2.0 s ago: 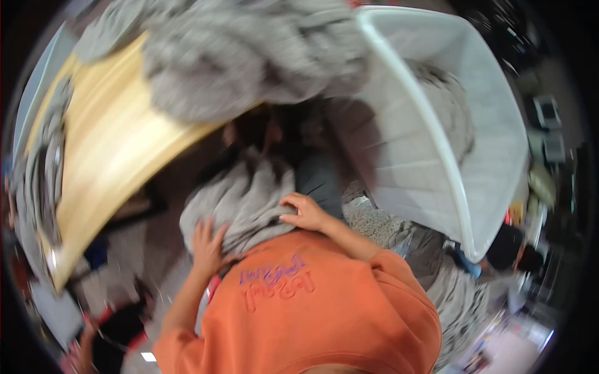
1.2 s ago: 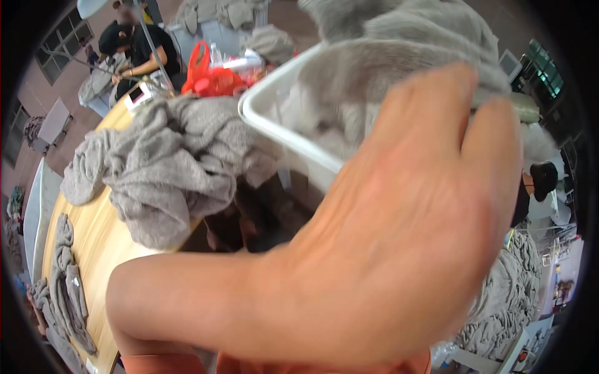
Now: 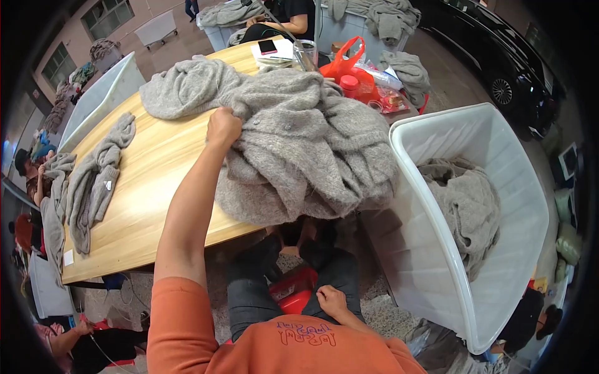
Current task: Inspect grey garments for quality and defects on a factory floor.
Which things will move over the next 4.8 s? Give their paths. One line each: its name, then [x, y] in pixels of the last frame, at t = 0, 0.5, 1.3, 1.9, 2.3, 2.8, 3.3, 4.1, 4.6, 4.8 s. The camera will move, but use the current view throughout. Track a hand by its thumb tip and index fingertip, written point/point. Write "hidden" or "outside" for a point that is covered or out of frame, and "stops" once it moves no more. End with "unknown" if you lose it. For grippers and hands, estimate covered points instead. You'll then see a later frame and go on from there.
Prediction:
grey knit cardigan: [276, 136] [220, 128] outside [242, 288] [265, 281] [287, 311] [284, 286] [272, 303] [294, 293] [294, 291]
left hand: [238, 114]/[231, 112] [92, 5]/[95, 9] [95, 356]/[82, 352] [329, 310]/[327, 296] [236, 308]/[223, 292] outside/[193, 365] [302, 333]/[307, 313] [202, 315]/[188, 304] [270, 303]/[273, 304] [281, 302]/[283, 306]
right hand: [318, 294]/[320, 292] [318, 294]/[320, 293] [310, 290]/[317, 274] [325, 302]/[330, 285] [339, 282]/[339, 273] [473, 326]/[479, 306] [313, 317]/[305, 308] [312, 315]/[306, 313] [318, 303]/[315, 301] [309, 304]/[308, 288]

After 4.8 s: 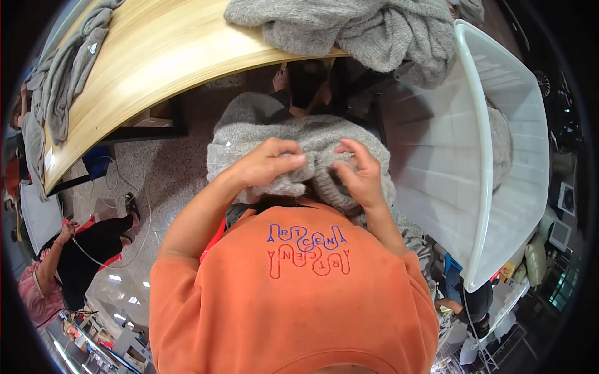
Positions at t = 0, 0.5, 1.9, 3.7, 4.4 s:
grey knit cardigan: [304, 154] [306, 157] [289, 158] [281, 150] [289, 150]
left hand: [303, 156]/[301, 164] [288, 142]/[283, 136] [303, 165]/[309, 162] [309, 158]/[311, 164] [304, 162]/[306, 162]
right hand: [332, 168]/[336, 146] [294, 171]/[294, 174] [321, 185]/[320, 177] [318, 173]/[314, 169] [315, 170]/[308, 163]

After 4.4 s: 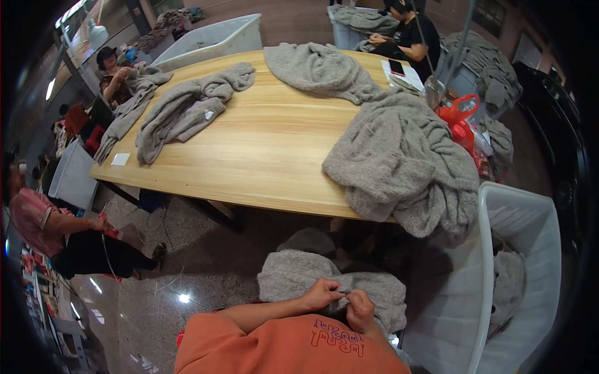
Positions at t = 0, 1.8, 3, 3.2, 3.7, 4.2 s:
grey knit cardigan: [335, 283] [344, 286] [341, 286] [346, 282] [345, 284] [350, 285]
left hand: [343, 295]/[344, 295] [333, 293]/[343, 290] [331, 285]/[332, 288] [339, 290]/[338, 293] [342, 301]/[342, 301] [333, 277]/[335, 273]

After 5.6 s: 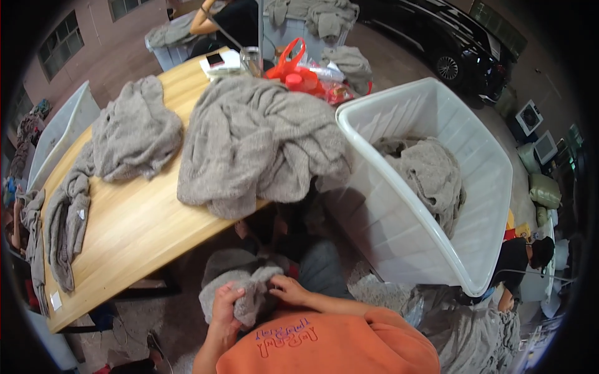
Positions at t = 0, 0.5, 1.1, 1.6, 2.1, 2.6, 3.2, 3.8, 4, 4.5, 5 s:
grey knit cardigan: [245, 290] [235, 292] [296, 288] [288, 283] [277, 280] [274, 281] [273, 282] [288, 276] [285, 273] [281, 274] [273, 275]
left hand: [242, 290]/[247, 281] [182, 292]/[192, 281] [194, 317]/[201, 312] [248, 303]/[253, 299] [243, 291]/[248, 283] [241, 286]/[244, 280] [239, 290]/[243, 282] [266, 291]/[267, 286] [276, 292]/[279, 294] [271, 288]/[272, 291] [271, 291]/[271, 291]
right hand: [269, 295]/[269, 285] [298, 277]/[292, 275] [454, 246]/[448, 233] [340, 290]/[334, 280] [312, 279]/[313, 269] [332, 280]/[323, 275] [299, 291]/[295, 282] [292, 308]/[290, 306] [285, 304]/[285, 302] [281, 294]/[281, 294] [280, 291]/[273, 289]

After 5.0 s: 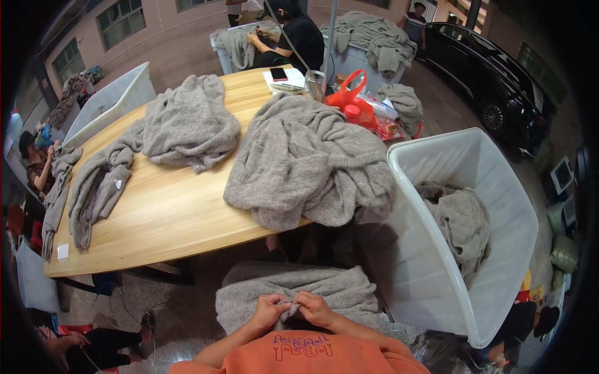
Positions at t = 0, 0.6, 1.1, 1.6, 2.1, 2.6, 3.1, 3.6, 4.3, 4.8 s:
grey knit cardigan: [298, 290] [295, 293] [292, 293] [292, 292] [284, 298] [296, 296] [290, 296] [266, 301] [267, 297] [284, 296]
left hand: [291, 305]/[291, 305] [291, 307]/[292, 305] [289, 305]/[291, 304] [278, 302]/[281, 296] [180, 309]/[179, 301] [290, 294]/[285, 291] [286, 304]/[285, 308] [299, 308]/[296, 303] [293, 296]/[293, 295] [278, 287]/[279, 286]
right hand: [299, 307]/[294, 303] [299, 310]/[296, 307] [300, 308]/[295, 310] [303, 299]/[301, 297] [322, 292]/[320, 294] [326, 298]/[322, 296] [300, 305]/[299, 299] [302, 303]/[300, 303] [323, 314]/[320, 302] [346, 302]/[339, 292]

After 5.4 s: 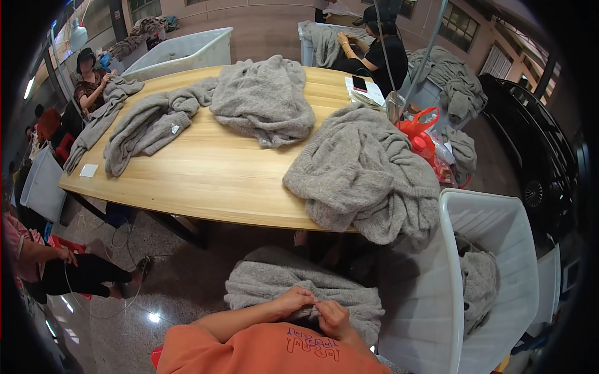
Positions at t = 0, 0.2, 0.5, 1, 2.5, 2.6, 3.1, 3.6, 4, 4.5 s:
left hand: [317, 301]/[314, 303] [315, 299]/[313, 302] [314, 298]/[313, 302] [311, 302]/[312, 299] [308, 302]/[310, 299] [309, 303]/[309, 300] [307, 301]/[309, 300] [304, 303]/[306, 302] stops

